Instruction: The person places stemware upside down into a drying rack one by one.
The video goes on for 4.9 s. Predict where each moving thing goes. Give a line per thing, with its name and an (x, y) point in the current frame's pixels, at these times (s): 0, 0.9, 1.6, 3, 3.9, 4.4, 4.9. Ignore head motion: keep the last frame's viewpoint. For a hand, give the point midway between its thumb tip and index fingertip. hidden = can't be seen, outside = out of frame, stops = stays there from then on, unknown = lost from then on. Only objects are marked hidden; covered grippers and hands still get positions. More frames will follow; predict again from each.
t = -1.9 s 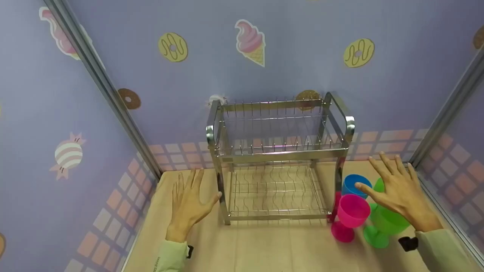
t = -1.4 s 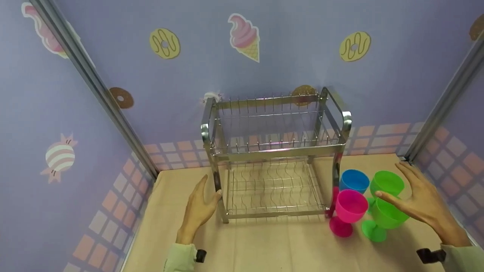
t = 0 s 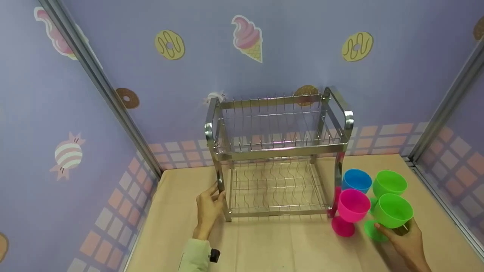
green plastic goblet: (389, 217) (392, 203) (354, 191) (305, 194) (305, 184) (309, 186) (312, 158)
left hand: (221, 183) (219, 179) (249, 187) (280, 192) (279, 191) (283, 192) (257, 184)
right hand: (382, 211) (387, 201) (348, 189) (295, 192) (313, 186) (309, 179) (313, 151)

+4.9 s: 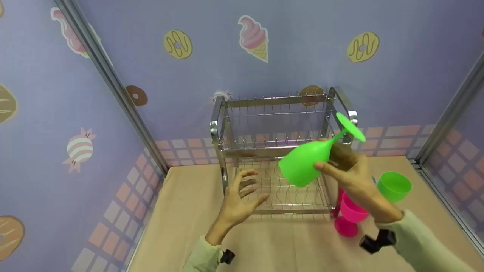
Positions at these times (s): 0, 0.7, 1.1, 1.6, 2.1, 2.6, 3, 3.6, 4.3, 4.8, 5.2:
green plastic goblet: (314, 156) (314, 105) (315, 91) (317, 97) (321, 105) stops
left hand: (260, 181) (221, 176) (224, 175) stops
right hand: (315, 150) (308, 99) (309, 85) (313, 90) (315, 99) (316, 100) (328, 93) (361, 137) (369, 195) (356, 209) (350, 208)

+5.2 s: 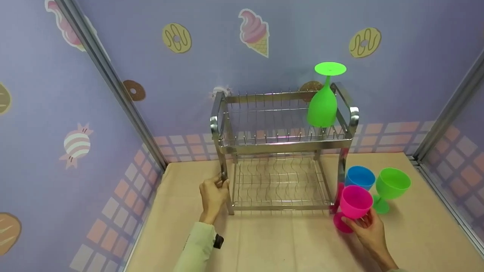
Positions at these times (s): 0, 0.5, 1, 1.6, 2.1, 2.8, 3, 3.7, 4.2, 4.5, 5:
pink plastic goblet: (354, 208) (354, 207) (356, 199) (349, 189) (332, 189) (318, 193) (318, 193) (317, 184) (324, 187) (324, 186) (323, 158)
left hand: (225, 175) (225, 175) (222, 174) (248, 181) (275, 188) (295, 190) (294, 190) (290, 186) (297, 188) (294, 185) (250, 175)
right hand: (349, 204) (351, 202) (356, 199) (346, 188) (328, 188) (315, 190) (315, 191) (322, 201) (325, 182) (323, 181) (323, 153)

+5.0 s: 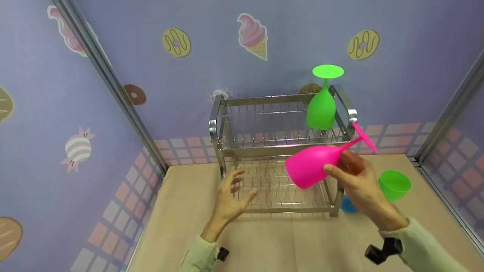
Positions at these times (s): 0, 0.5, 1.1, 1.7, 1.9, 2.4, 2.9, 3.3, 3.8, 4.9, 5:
pink plastic goblet: (321, 161) (308, 120) (293, 91) (292, 103) (291, 105) stops
left hand: (249, 178) (221, 178) (225, 180) stops
right hand: (322, 155) (303, 114) (287, 85) (285, 98) (284, 100) (287, 97) (295, 96) (321, 101) (368, 118) (401, 179) (401, 182)

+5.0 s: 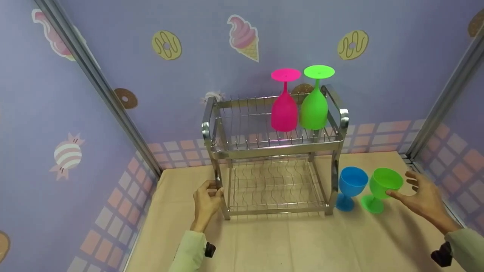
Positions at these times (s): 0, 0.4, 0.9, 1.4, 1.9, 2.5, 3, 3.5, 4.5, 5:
green plastic goblet: (383, 189) (383, 189) (383, 187) (383, 187) (391, 174) (394, 168) (369, 175) (338, 186) (305, 199) (303, 199)
left hand: (219, 184) (220, 185) (219, 184) (219, 184) (219, 184) (215, 182) (230, 184) (255, 191) (280, 197) (277, 196)
right hand: (392, 179) (385, 186) (382, 188) (380, 186) (387, 173) (392, 168) (369, 176) (336, 186) (301, 199) (298, 200)

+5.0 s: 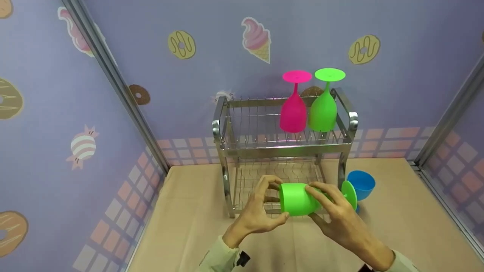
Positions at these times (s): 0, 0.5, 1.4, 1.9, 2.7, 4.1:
green plastic goblet: (309, 199) (305, 193) (309, 192) (312, 186) (301, 133) (262, 103)
left hand: (284, 195) (276, 191) (279, 192) (278, 188) (224, 175) (226, 172)
right hand: (305, 199) (306, 206) (308, 187) (311, 181) (300, 127) (256, 97)

